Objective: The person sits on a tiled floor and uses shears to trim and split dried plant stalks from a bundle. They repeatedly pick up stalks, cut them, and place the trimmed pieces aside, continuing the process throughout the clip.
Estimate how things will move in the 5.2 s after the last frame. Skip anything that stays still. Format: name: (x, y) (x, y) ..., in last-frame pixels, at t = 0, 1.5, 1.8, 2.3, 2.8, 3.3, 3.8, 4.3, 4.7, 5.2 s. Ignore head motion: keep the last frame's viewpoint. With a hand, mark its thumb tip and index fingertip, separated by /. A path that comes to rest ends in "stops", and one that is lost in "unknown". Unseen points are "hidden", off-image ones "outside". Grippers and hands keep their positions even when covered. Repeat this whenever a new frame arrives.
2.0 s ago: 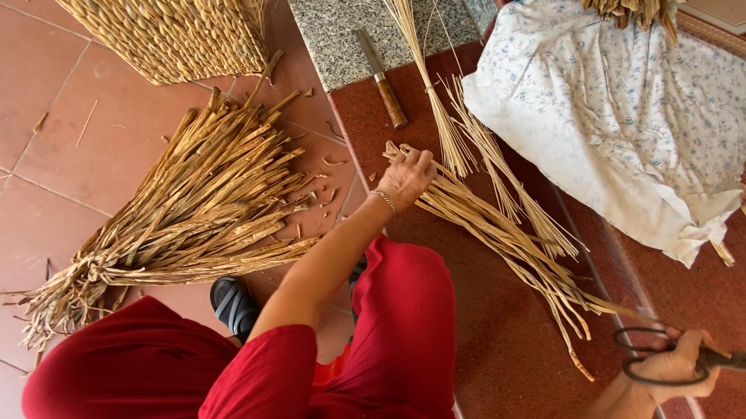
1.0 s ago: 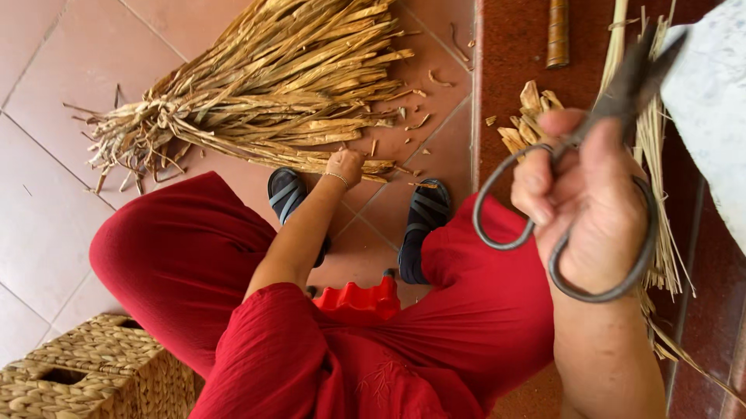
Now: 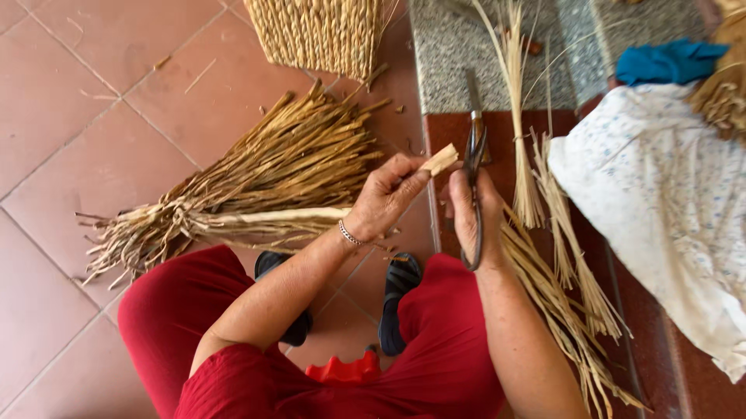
black metal shears: (473, 180) (397, 200) (398, 200) (399, 198) (400, 195) (410, 184) (416, 199) (385, 302) (393, 198) (397, 204)
dried plant stalk: (321, 214) (356, 229) (359, 229) (354, 232) (352, 236) (370, 232) (344, 175) (285, 185) (325, 123) (306, 194)
left hand: (425, 177)/(432, 163) (373, 160)/(374, 157) (374, 157)/(379, 156) (374, 159)/(380, 160) (381, 172)/(383, 172) (378, 167)/(385, 164) (302, 115)/(317, 120) (216, 83)/(218, 65) (311, 143)/(315, 137) (338, 180)/(346, 175)
right hand: (457, 174)/(451, 168) (383, 188)/(383, 155) (385, 188)/(385, 152) (388, 186)/(386, 167) (393, 188)/(386, 165) (382, 183)/(385, 176) (397, 215)/(390, 211) (390, 327)/(380, 304) (388, 197)/(371, 194) (396, 190)/(373, 199)

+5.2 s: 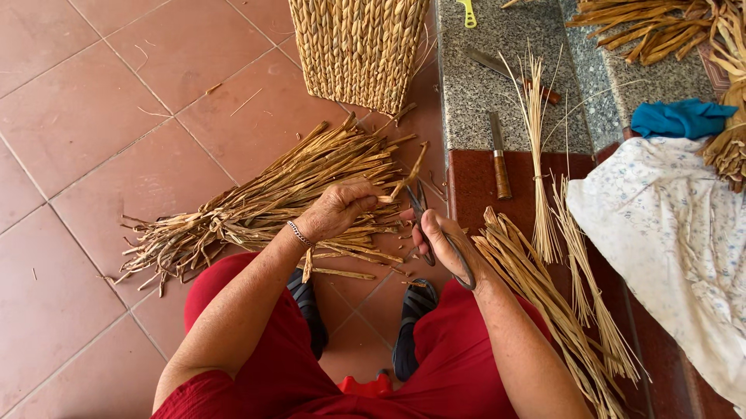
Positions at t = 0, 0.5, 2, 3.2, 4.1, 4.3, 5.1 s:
black metal shears: (428, 227) (451, 218) outside (533, 213) (485, 166) (521, 135) (697, 146)
dried plant stalk: hidden hidden hidden (374, 227) (398, 244) (428, 206) (480, 206)
left hand: (375, 202)/(382, 197) (375, 202)/(380, 199) (403, 221)/(404, 220) (493, 212)/(492, 207) (450, 185)/(450, 206) (445, 189)/(449, 216) (328, 267)/(329, 288)
right hand: (430, 213)/(403, 221) (451, 205)/(428, 221) outside (513, 201)/(513, 201) (464, 160)/(465, 170) (498, 120)/(494, 125) (698, 90)/(699, 93)

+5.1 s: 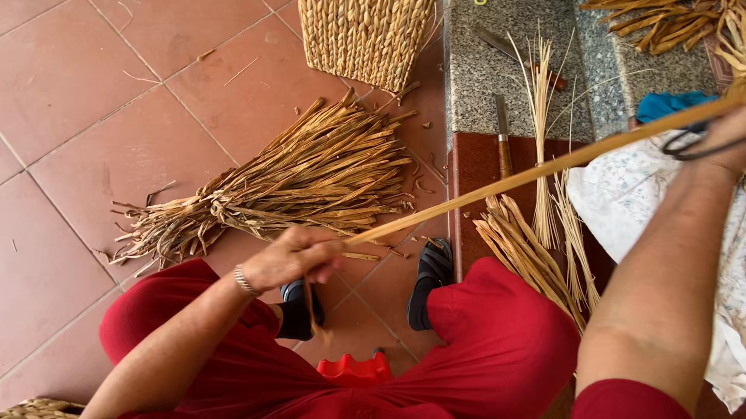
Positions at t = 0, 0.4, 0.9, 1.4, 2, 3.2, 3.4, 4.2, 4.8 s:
black metal shears: (705, 137) (624, 115) (424, 160) (409, 183) (424, 167) (404, 294) (406, 293) (432, 194) (463, 157)
dried plant stalk: (490, 190) (444, 162) (356, 215) (357, 208) (369, 210) (288, 172) (295, 182) (358, 185) (391, 179)
left hand: (335, 246)/(335, 267) (306, 224)/(298, 187) (394, 150)/(397, 146) (380, 144)/(382, 140) (389, 145)/(390, 148) (227, 75)/(233, 67) (258, 79)/(269, 73) (392, 157)/(392, 153) (396, 183)/(397, 185)
right hand: (713, 81)/(713, 84) (593, 95)/(598, 98) (397, 160)/(401, 157) (394, 166)/(393, 157) (413, 157)/(412, 174) (407, 304)/(401, 302) (391, 311)/(389, 292) (426, 180)/(418, 196) (442, 151)/(438, 156)

